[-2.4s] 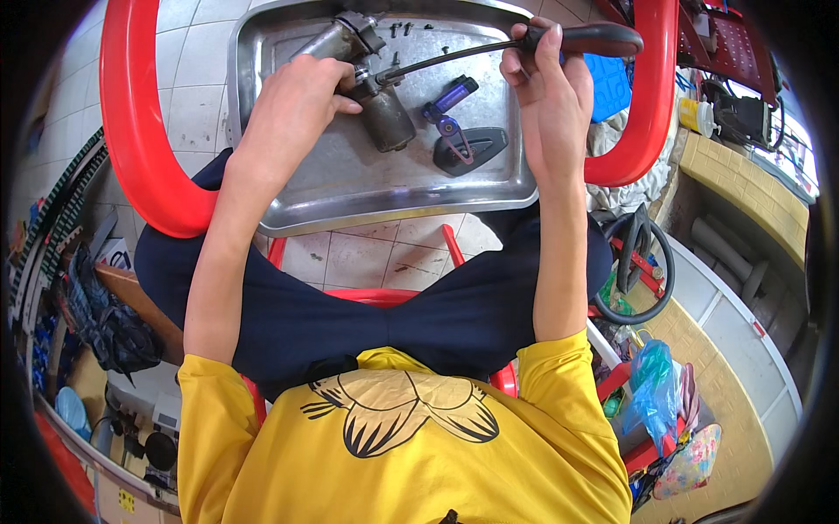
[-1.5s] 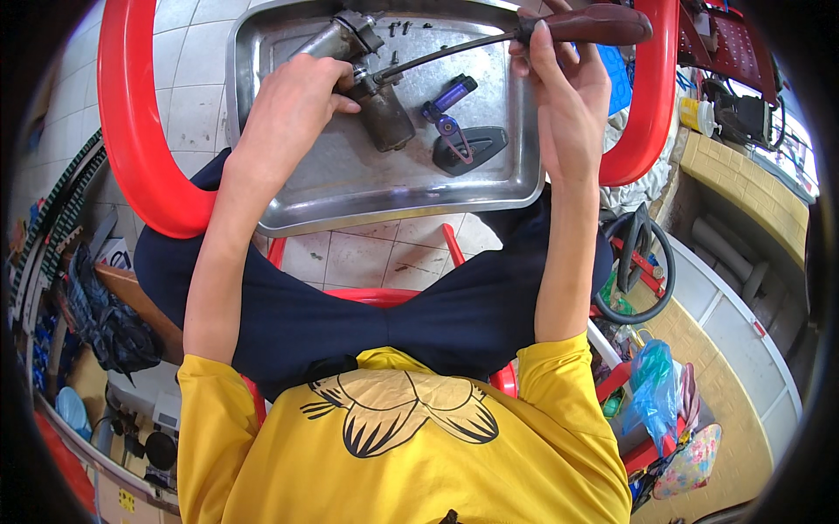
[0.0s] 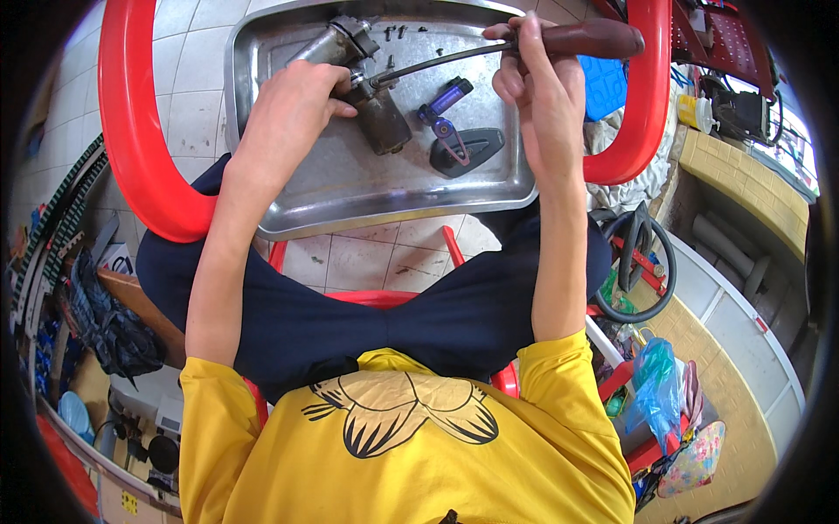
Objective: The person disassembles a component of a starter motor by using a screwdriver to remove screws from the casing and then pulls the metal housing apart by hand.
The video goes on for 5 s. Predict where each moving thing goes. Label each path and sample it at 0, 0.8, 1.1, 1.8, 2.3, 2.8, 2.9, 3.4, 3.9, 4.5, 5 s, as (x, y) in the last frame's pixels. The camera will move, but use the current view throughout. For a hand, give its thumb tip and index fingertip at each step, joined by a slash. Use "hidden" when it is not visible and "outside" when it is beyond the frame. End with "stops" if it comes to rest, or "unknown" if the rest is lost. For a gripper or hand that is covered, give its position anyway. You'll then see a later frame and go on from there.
screwdriver with red and black handle: (516, 43) (526, 46) (528, 48) (536, 47) (541, 53) (564, 54) (572, 56) (583, 56) (566, 55) (512, 46) (500, 41)
dark gray starter motor: (378, 114) (379, 115) (380, 116) (381, 115) (386, 114) (396, 106) (391, 96) (396, 95) (389, 98) (353, 74) (360, 76)
left hand: (342, 106)/(337, 88) (344, 106)/(337, 89) (344, 106)/(336, 88) (368, 100)/(348, 75) (372, 99)/(357, 70) (409, 148)/(378, 102) (404, 166)/(416, 118) (387, 140)/(428, 115) (388, 122)/(392, 67) (353, 86)/(347, 38) (368, 99)/(353, 45)
right hand: (530, 29)/(509, 23) (571, 32)/(536, 31) (569, 34)/(538, 34) (557, 32)/(546, 29) (590, 25)/(550, 35) (618, 36)/(588, 41) (624, 41)/(595, 42) (634, 42)/(601, 42) (614, 24)/(575, 41) (540, 7)/(516, 27) (519, 5)/(506, 23)

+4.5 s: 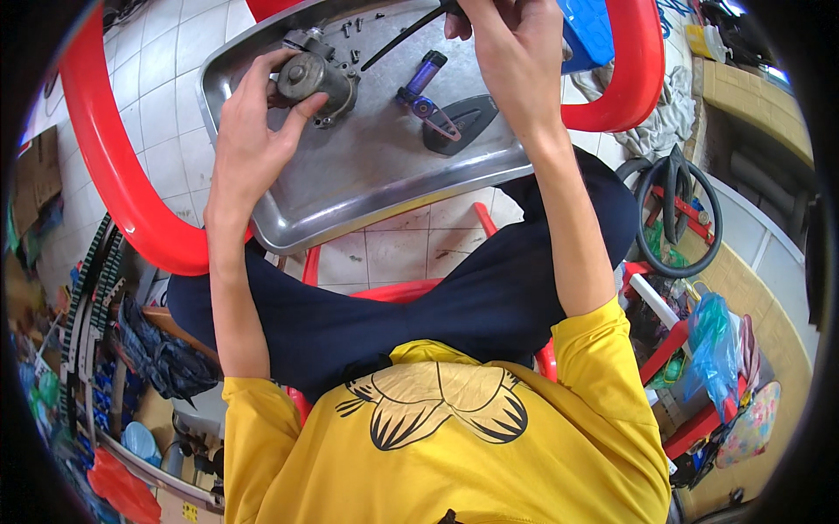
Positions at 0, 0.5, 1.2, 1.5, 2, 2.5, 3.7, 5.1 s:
screwdriver with red and black handle: (448, 7) (433, 6) (423, 8) (455, 5) (448, 7) (450, 8) (367, 15) (383, 25)
dark gray starter motor: (316, 84) (321, 85) (326, 88) (316, 84) (321, 83) (329, 87) (333, 91) (336, 88)
left hand: (319, 95)/(298, 53) (336, 104)/(305, 59) (341, 110)/(316, 62) (336, 95)/(313, 51) (324, 89)/(302, 55) (353, 108)/(330, 55) (353, 110)/(325, 68) (357, 108)/(330, 63)
right hand: outside outside outside outside outside outside (355, 43)/outside (374, 18)/outside

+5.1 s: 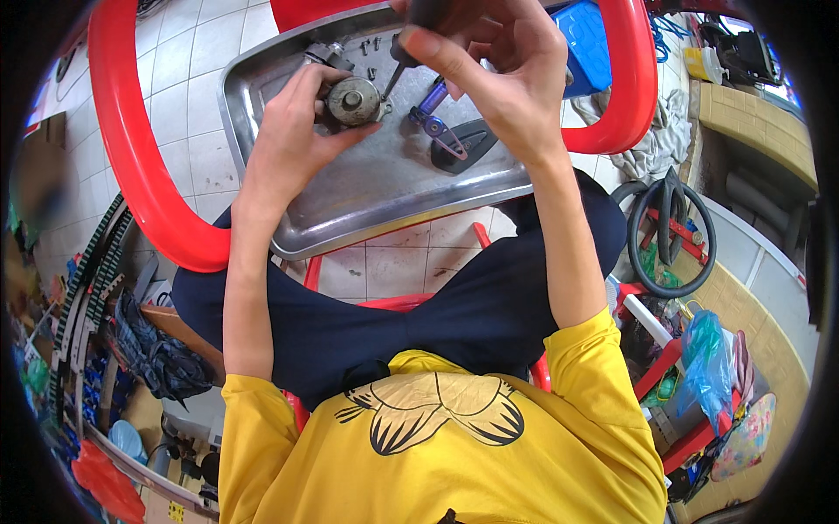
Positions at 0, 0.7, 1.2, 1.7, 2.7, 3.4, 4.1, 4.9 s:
screwdriver with red and black handle: (408, 47) (415, 34) (431, 40) (450, 110) (415, 222) (401, 202) (369, 216) (398, 208)
dark gray starter motor: (353, 102) (353, 107) (349, 110) (358, 132) (364, 148) (362, 137) (353, 133) (356, 133)
left hand: (371, 122)/(348, 78) (372, 127)/(342, 87) (366, 125)/(332, 92) (377, 145)/(334, 121) (381, 164)/(345, 134) (379, 150)/(343, 121) (364, 150)/(333, 115) (370, 153)/(340, 108)
right hand: (402, 41)/outside (414, 29)/outside (427, 29)/outside (450, 128)/(492, 71) (385, 272)/(400, 233) (381, 267)/(383, 218) (371, 295)/(334, 264) (369, 286)/(388, 244)

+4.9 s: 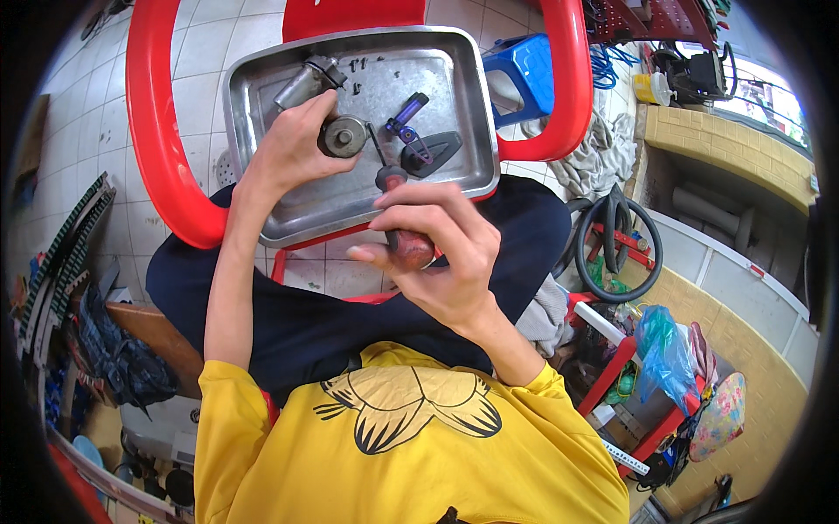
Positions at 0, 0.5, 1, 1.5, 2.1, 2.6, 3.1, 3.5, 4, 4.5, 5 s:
screwdriver with red and black handle: (392, 181) (379, 180) (377, 177) (399, 173) (393, 173) (412, 174) (412, 175) (403, 176) (388, 179) (395, 181) (400, 178)
right hand: (360, 249)/(386, 204) (356, 252)/(367, 215) (361, 250)/(373, 210) (384, 241)/(416, 192) (372, 244)/(394, 201) (403, 240)/(427, 181) (398, 223)/(425, 167) (374, 236)/(412, 172) (397, 230)/(388, 184) (379, 233)/(403, 178) (374, 225)/(402, 179)

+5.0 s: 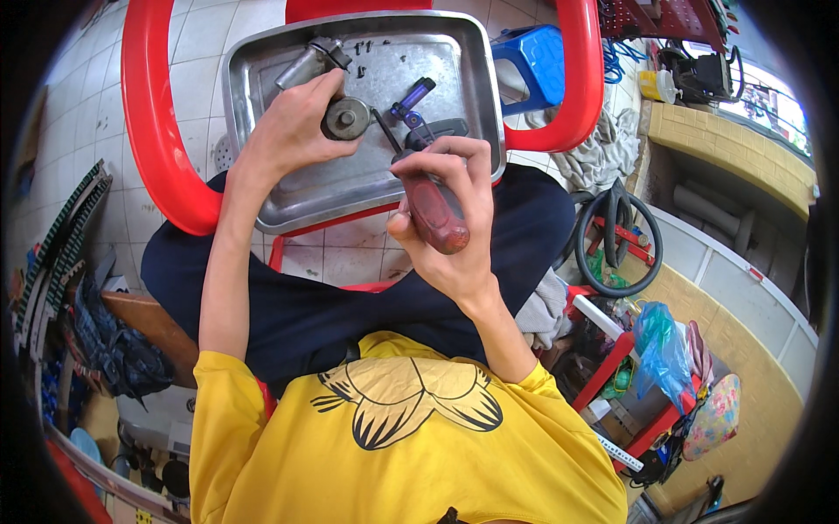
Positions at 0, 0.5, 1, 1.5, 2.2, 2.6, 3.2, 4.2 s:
screwdriver with red and black handle: (406, 162) (406, 163) (400, 160) (401, 166) (400, 160) (406, 154) (413, 162) (397, 179)
right hand: (378, 211)/(408, 163) (371, 218)/(394, 175) (395, 211)/(398, 166) (378, 212)/(391, 180) (373, 206)/(392, 170) (393, 193)/(417, 146) (386, 194)/(409, 149) (357, 220)/(389, 167)

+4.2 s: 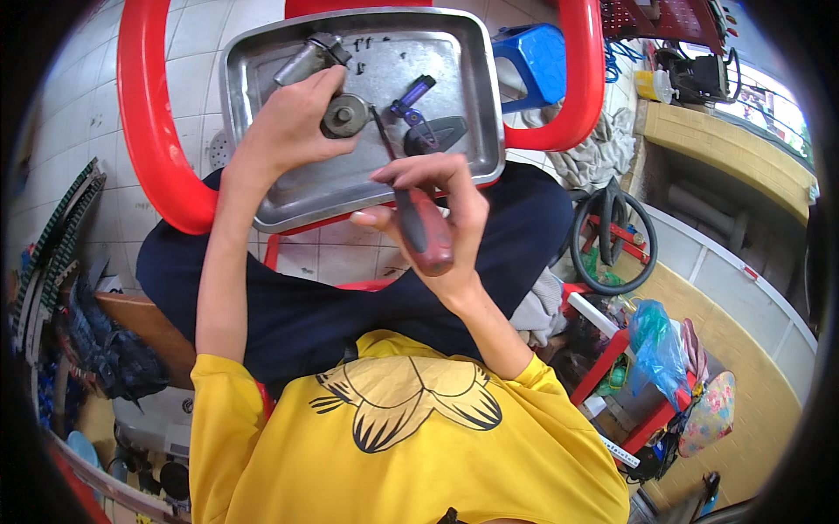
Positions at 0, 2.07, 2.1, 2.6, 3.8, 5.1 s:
screwdriver with red and black handle: (401, 177) (383, 156) (385, 159) (408, 165) (411, 150) (416, 143)
right hand: (359, 218)/(393, 164) (363, 211)/(378, 170) (360, 212)/(378, 171) (387, 203)/(423, 161) (391, 192)/(419, 152) (402, 182)/(432, 149)

